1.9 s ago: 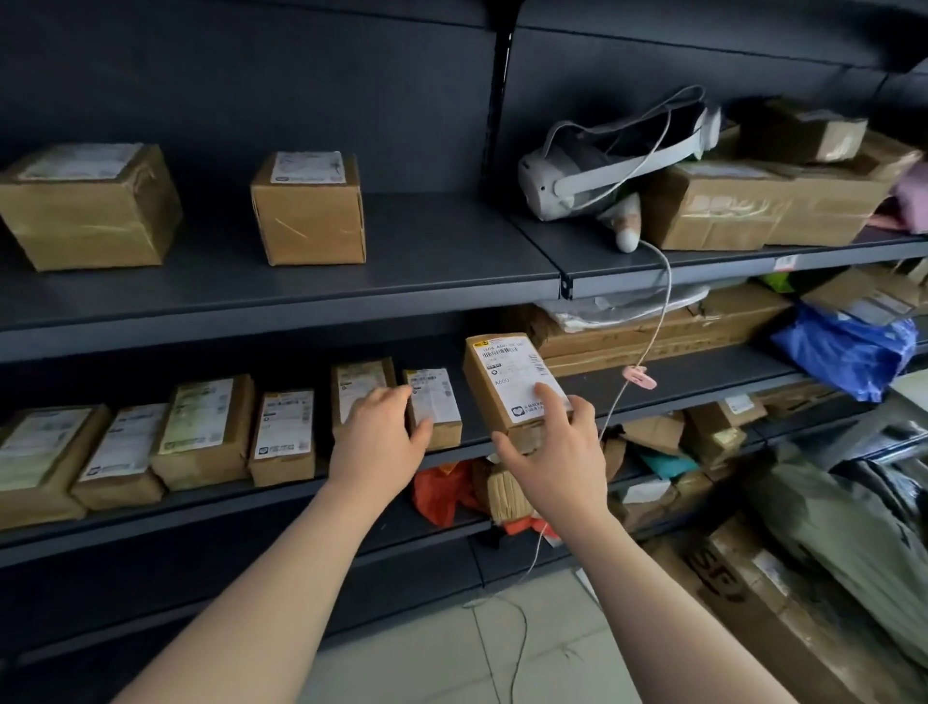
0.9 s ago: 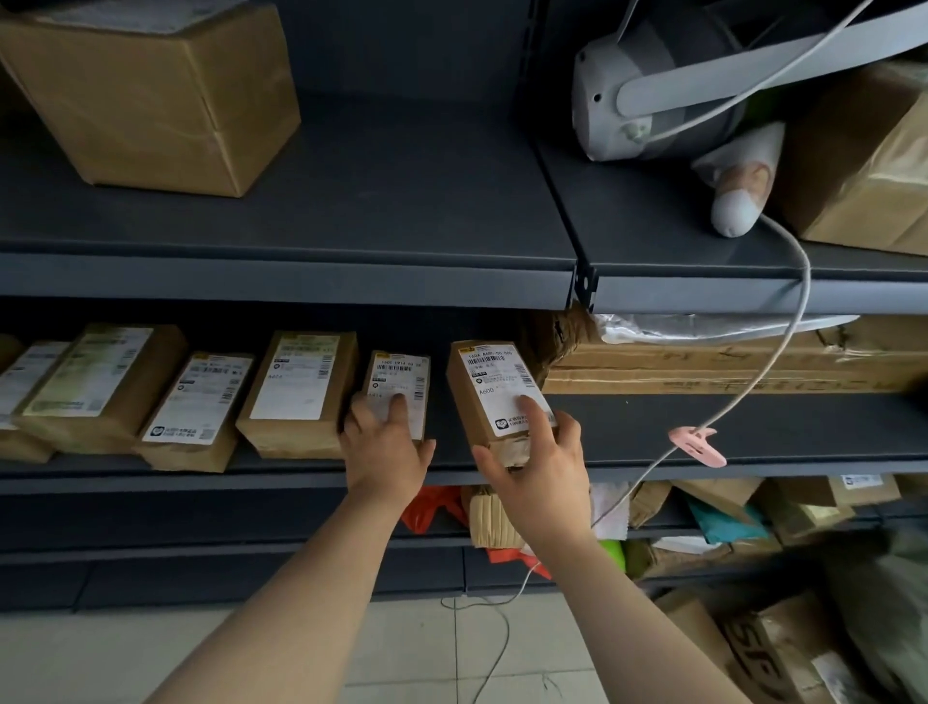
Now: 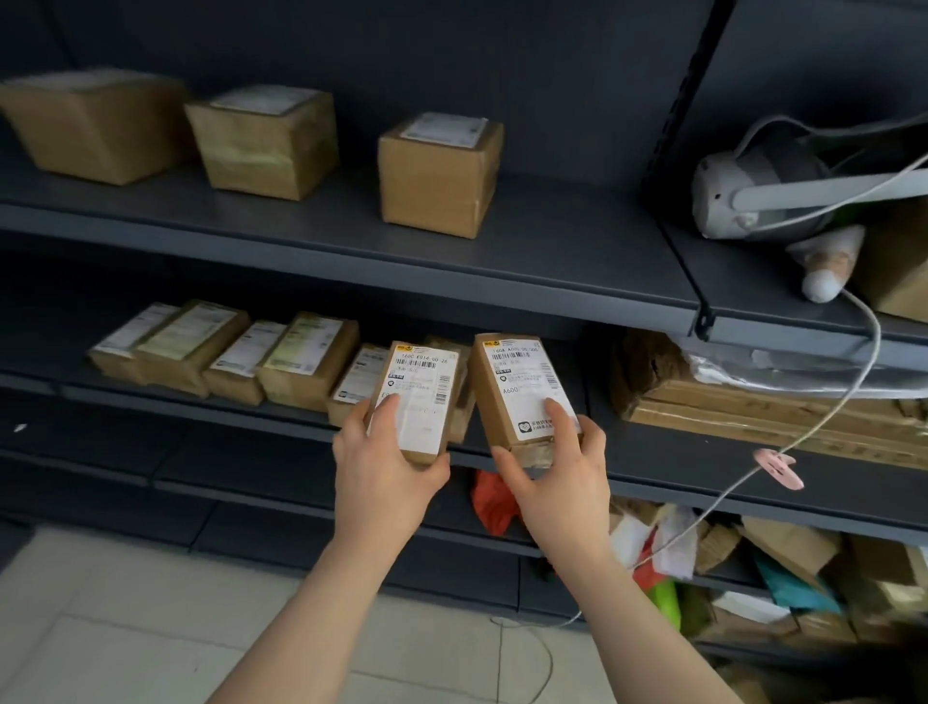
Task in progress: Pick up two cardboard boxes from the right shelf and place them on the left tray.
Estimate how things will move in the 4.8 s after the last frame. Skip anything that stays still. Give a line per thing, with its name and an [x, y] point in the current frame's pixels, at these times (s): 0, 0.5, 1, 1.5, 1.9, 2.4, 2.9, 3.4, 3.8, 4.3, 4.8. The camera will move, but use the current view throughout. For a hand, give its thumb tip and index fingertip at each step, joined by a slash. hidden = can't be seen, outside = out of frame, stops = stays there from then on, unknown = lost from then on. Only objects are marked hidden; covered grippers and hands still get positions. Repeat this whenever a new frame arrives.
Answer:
small cardboard box with white label: [521, 395] outside outside hidden hidden hidden hidden hidden hidden hidden hidden
small cardboard box with white label: [418, 399] outside outside hidden hidden hidden hidden hidden hidden hidden hidden
left hand: [446, 452]/[396, 392] outside outside unknown
right hand: [497, 448]/[548, 398] outside/[93, 390] outside outside unknown

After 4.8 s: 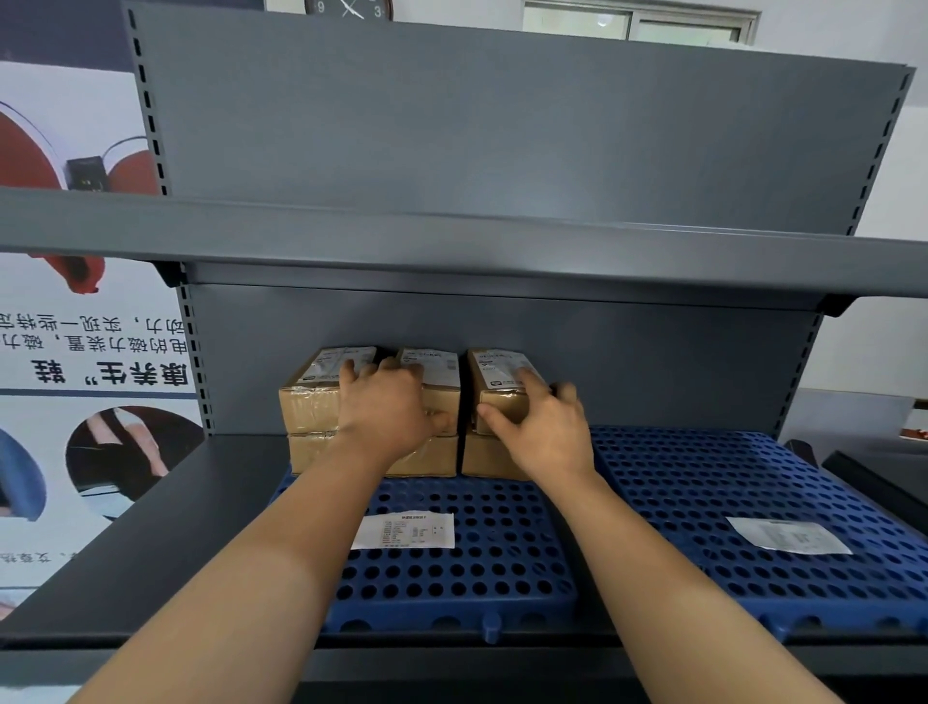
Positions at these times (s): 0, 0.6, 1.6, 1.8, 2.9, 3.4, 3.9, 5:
left hand: [455, 411]/[419, 373] [455, 405]/[415, 364] outside unknown
right hand: [480, 403]/[520, 363] [479, 404]/[530, 359] outside unknown

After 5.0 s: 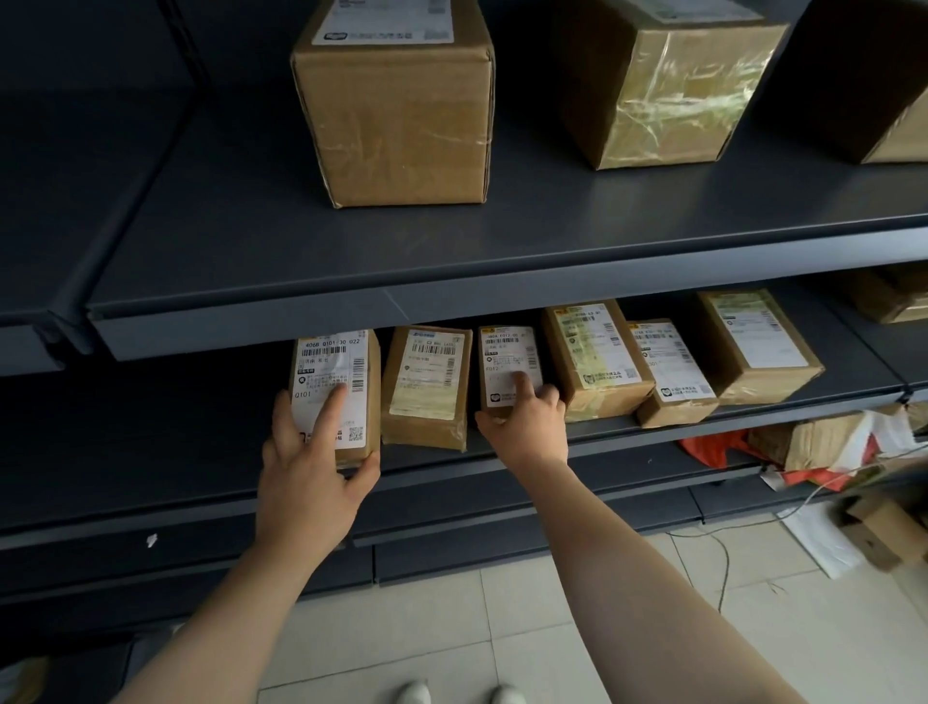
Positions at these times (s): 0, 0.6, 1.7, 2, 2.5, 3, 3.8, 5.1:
small cardboard box with white label: [335, 395] [337, 424] hidden hidden hidden hidden hidden hidden
small cardboard box with white label: [510, 372] [519, 407] hidden hidden hidden hidden hidden hidden
left hand: [378, 455]/[339, 384] [385, 497]/[345, 414] unknown
right hand: [481, 410]/[521, 373] [483, 464]/[536, 403] unknown

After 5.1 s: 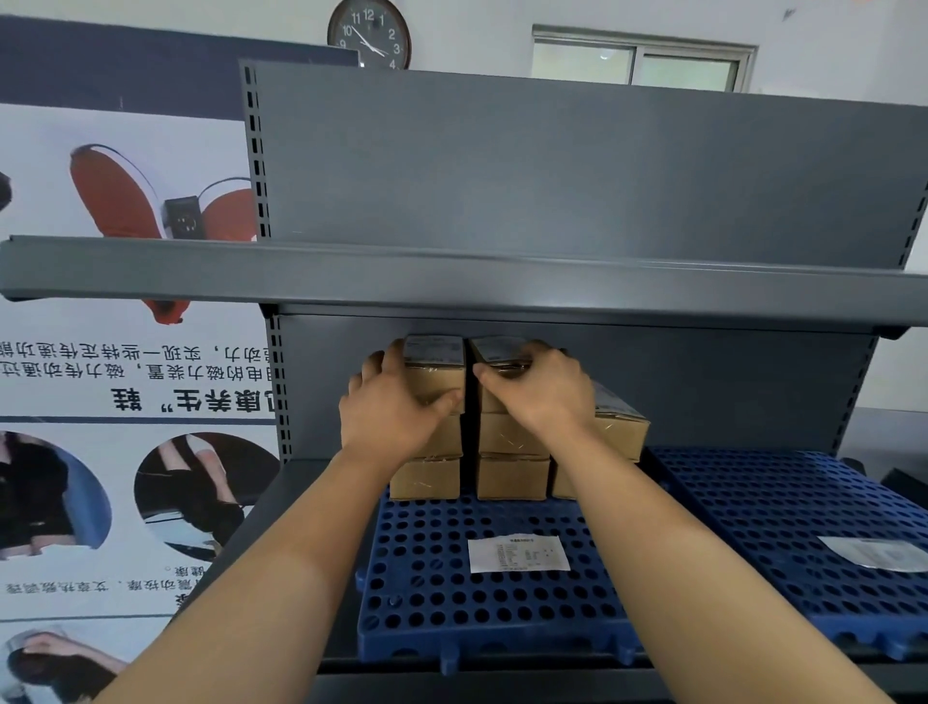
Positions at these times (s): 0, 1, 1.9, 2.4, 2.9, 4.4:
left hand: [460, 388]/[399, 335] [487, 412]/[443, 346] unknown
right hand: [474, 360]/[517, 348] [523, 405]/[561, 371] unknown

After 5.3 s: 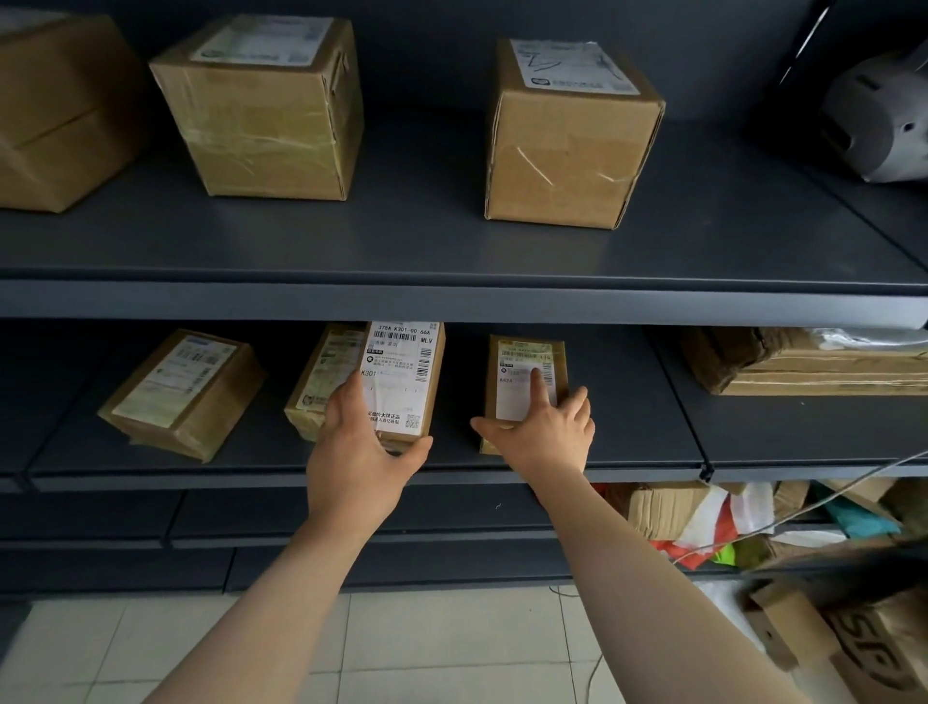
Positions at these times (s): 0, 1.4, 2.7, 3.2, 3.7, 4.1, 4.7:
small cardboard box with white label: [400, 382] outside hidden hidden hidden hidden hidden
wider cardboard box with yellow-taped label: [525, 389] [236, 457] hidden hidden hidden hidden hidden
left hand: [428, 439]/[366, 367] [70, 598]/outside unknown
right hand: [475, 414]/[542, 365] [142, 605]/[251, 445] unknown

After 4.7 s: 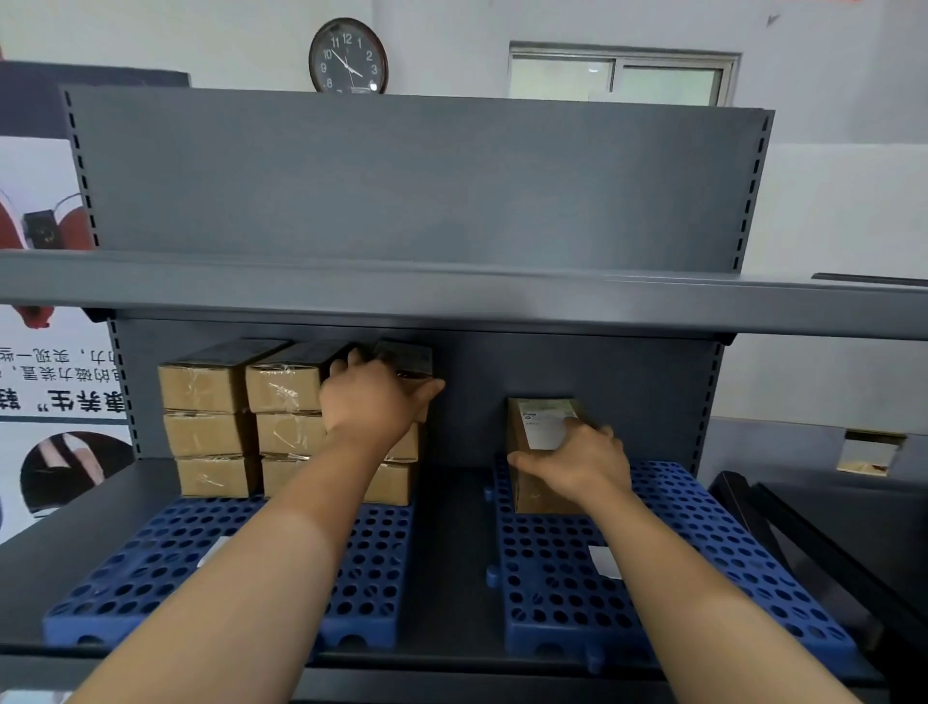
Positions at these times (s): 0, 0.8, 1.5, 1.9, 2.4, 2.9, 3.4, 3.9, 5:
small cardboard box with white label: [399, 379] [387, 382] [384, 382] [385, 383] [387, 383] [377, 383] [372, 382] [378, 382] [355, 381]
left hand: [438, 378]/[384, 366] [404, 397]/[379, 351] [370, 407]/[376, 341] [372, 410]/[373, 338] [368, 402]/[345, 325] [239, 360]/[200, 332] [245, 363]/[201, 335] [205, 365]/[182, 363] [194, 365]/[160, 349]
right hand: [508, 451]/[562, 435] [467, 407]/[496, 378] [397, 418]/[420, 368] [399, 417]/[424, 375] [395, 413]/[417, 375] [380, 405]/[398, 383] [377, 407]/[396, 390] [383, 374]/[421, 376] [366, 366]/[419, 344]

